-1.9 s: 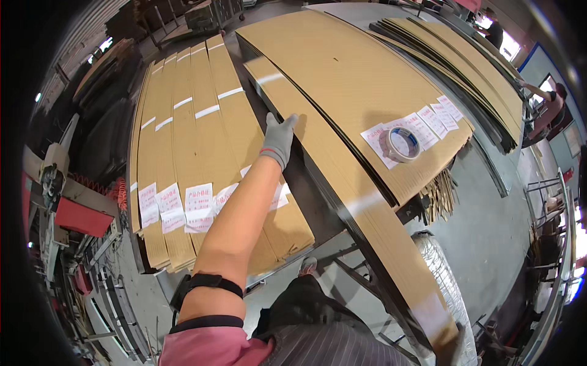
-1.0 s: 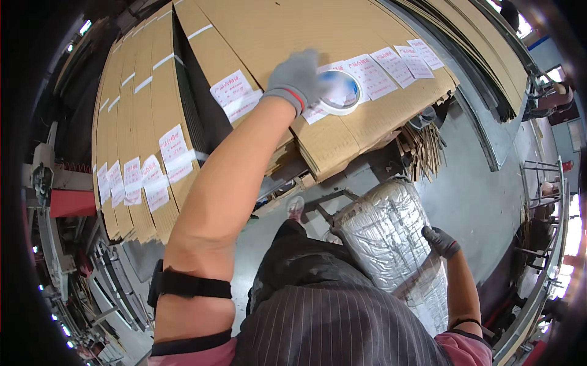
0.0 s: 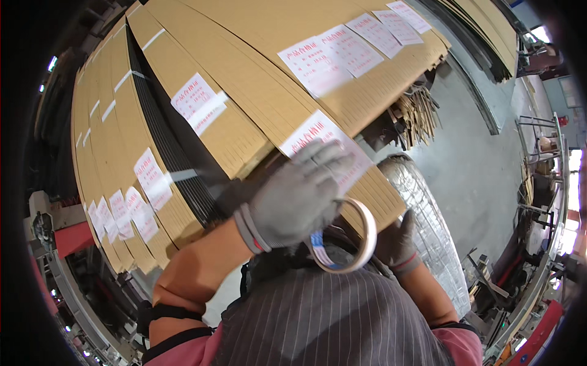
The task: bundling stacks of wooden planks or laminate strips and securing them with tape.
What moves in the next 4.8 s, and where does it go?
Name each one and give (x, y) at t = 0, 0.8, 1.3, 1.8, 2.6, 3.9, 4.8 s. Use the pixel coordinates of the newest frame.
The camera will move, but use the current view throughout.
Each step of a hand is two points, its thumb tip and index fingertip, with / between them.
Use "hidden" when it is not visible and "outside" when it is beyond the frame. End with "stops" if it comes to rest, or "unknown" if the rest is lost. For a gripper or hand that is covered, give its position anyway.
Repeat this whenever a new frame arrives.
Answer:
roll of white tape: (342, 236) (421, 136) (310, 196) (340, 236) (328, 206) (319, 193) (402, 173)
bundle of tan strips 2: (266, 105) (301, 136) stops
white label with red print 1: (326, 151) (338, 177) stops
left hand: (338, 206)/(337, 188) (302, 218)/(299, 221) (306, 217)/(302, 205) (334, 272)/(334, 202) (315, 217)/(320, 221) (318, 210)/(318, 201) (371, 208)/(370, 158)
right hand: (418, 211)/(367, 190) (404, 157)/(407, 148) (344, 210)/(331, 169) (342, 202)/(354, 184) (339, 209)/(347, 180) (341, 198)/(330, 153) (435, 189)/(403, 170)

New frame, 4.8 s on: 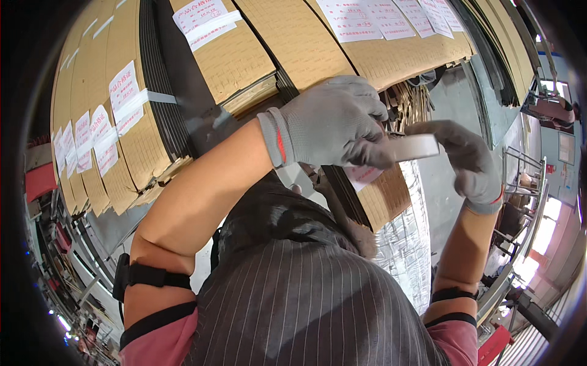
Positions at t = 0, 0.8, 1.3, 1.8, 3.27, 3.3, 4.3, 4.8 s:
roll of white tape: (406, 148) (416, 141) (420, 156) (404, 148) (371, 181) (369, 184) (192, 300) (157, 292)
left hand: (374, 174)/(380, 122) (350, 144)/(383, 121) (370, 148)/(382, 135) (301, 166)/(304, 169) (367, 187)/(372, 171) (363, 189)/(370, 176) (152, 302)/(176, 291) (161, 305)/(157, 293)
right hand: (461, 165)/(421, 140) (423, 154)/(416, 157) (421, 168)/(413, 166) (418, 161)/(404, 153) (398, 201)/(383, 188) (393, 200)/(378, 188) (214, 298)/(209, 283) (167, 294)/(162, 282)

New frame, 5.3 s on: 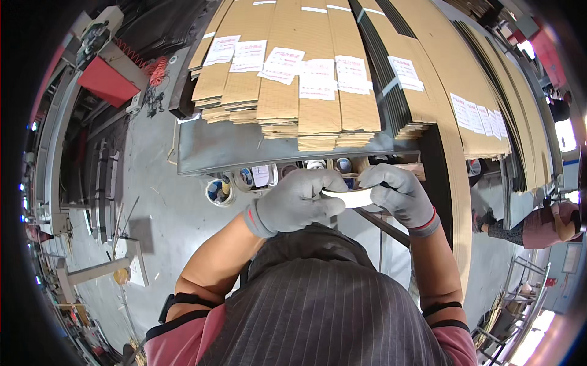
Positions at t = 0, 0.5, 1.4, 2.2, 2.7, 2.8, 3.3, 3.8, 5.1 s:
roll of white tape: (349, 196) (390, 201) (456, 194) (416, 185) (401, 182) (398, 182) (468, 181) hidden (487, 194)
left hand: (347, 206)/(340, 207) (383, 207)/(385, 205) (431, 204)/(431, 201) (415, 192)/(417, 189) (413, 190)/(409, 186) (392, 192)/(384, 184) (467, 179)/(469, 173) (456, 188)/(470, 179) (481, 206)/(468, 200)
right hand: (370, 191)/(362, 189) (407, 196)/(400, 197) (446, 214)/(450, 209) (443, 185)/(439, 178) (437, 179)/(452, 152) (437, 180)/(452, 153) (478, 178)/(468, 175) (451, 184)/(450, 182) (482, 211)/(483, 209)

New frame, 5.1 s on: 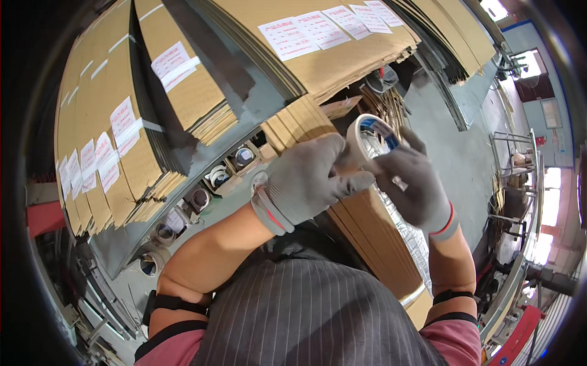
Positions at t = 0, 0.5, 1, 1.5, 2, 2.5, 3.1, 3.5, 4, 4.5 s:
roll of white tape: (374, 144) (330, 168) (300, 185) (301, 177) (302, 162) (385, 128) (354, 62) (332, 27) (320, 31) (320, 31)
bundle of tan strips 2: (362, 224) (362, 224) (362, 224) (362, 224) (362, 224) (362, 224) (362, 224) (334, 221) (340, 265) (372, 324)
left hand: (367, 172)/(343, 170) (274, 166)/(281, 164) (304, 178)/(313, 174) (307, 176)/(312, 165) (262, 205)/(267, 183) (352, 153)/(354, 138) (337, 167)/(345, 124) (316, 198)/(317, 181) (271, 232)/(315, 202) outside
right hand: (376, 176)/(376, 171) (330, 139)/(325, 133) (307, 173)/(298, 125) (308, 172)/(292, 127) (302, 171)/(292, 138) (377, 126)/(367, 109) (353, 148)/(359, 147) (392, 52)/(400, 23) (410, 336)/(411, 320) (345, 319)/(363, 297)

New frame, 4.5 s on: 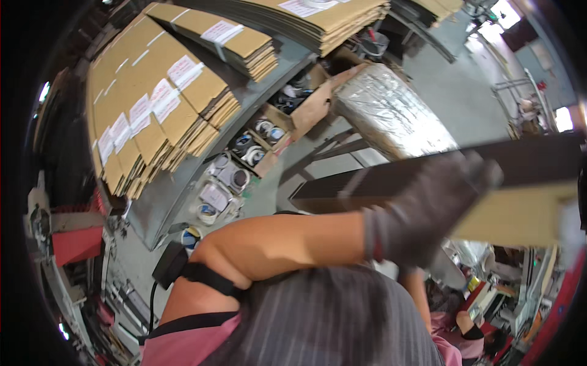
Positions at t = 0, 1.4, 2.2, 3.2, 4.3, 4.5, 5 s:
bundle of tan strips 2: (440, 197) (307, 299) (344, 280) (352, 240) (407, 143) (354, 88) (235, 26)
white label with red print 1: hidden hidden hidden hidden hidden (511, 240) (265, 42)
left hand: (455, 270)/(491, 178) (298, 301)/(303, 264) (325, 277)/(346, 238) (243, 276)/(240, 272) (292, 45)/(316, 32) (252, 47)/(268, 36) (266, 47)/(249, 55)
right hand: (412, 231)/(421, 209) (320, 310)/(341, 252) (350, 289)/(372, 235) (380, 255)/(382, 235) (429, 271)/(432, 257) (428, 227)/(430, 211) (394, 102)/(392, 91)

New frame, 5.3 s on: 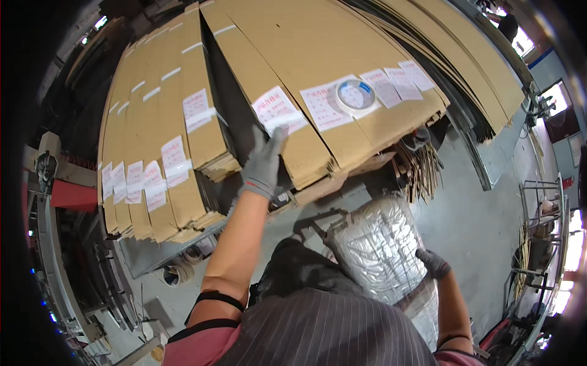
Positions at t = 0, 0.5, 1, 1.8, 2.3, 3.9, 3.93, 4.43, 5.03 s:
roll of white tape: (355, 95) (344, 85) (324, 154) (399, 223) (448, 165) hidden hidden (444, 168) (327, 221)
bundle of tan strips 2: (261, 82) (295, 132) stops
bundle of tan strips 3: hidden hidden (316, 74) (346, 141) stops
white label with red print 2: (325, 106) (325, 106) (321, 111) (382, 189) (388, 212) (388, 212) (388, 212) (388, 212) hidden
left hand: (281, 141)/(272, 122) (337, 85)/(329, 86) (326, 132)/(321, 126) (398, 206)/(380, 204) (329, 228)/(318, 233) (381, 195)/(400, 185) (384, 198)/(402, 187) (310, 237)/(306, 239) (309, 246)/(289, 226)
right hand: (419, 251)/(412, 249) (405, 204)/(407, 182) (380, 162)/(342, 162) (448, 242)/(439, 221) (427, 186)/(428, 184) (399, 184)/(407, 189) (401, 184)/(408, 189) (437, 175)/(436, 176) (353, 213)/(366, 179)

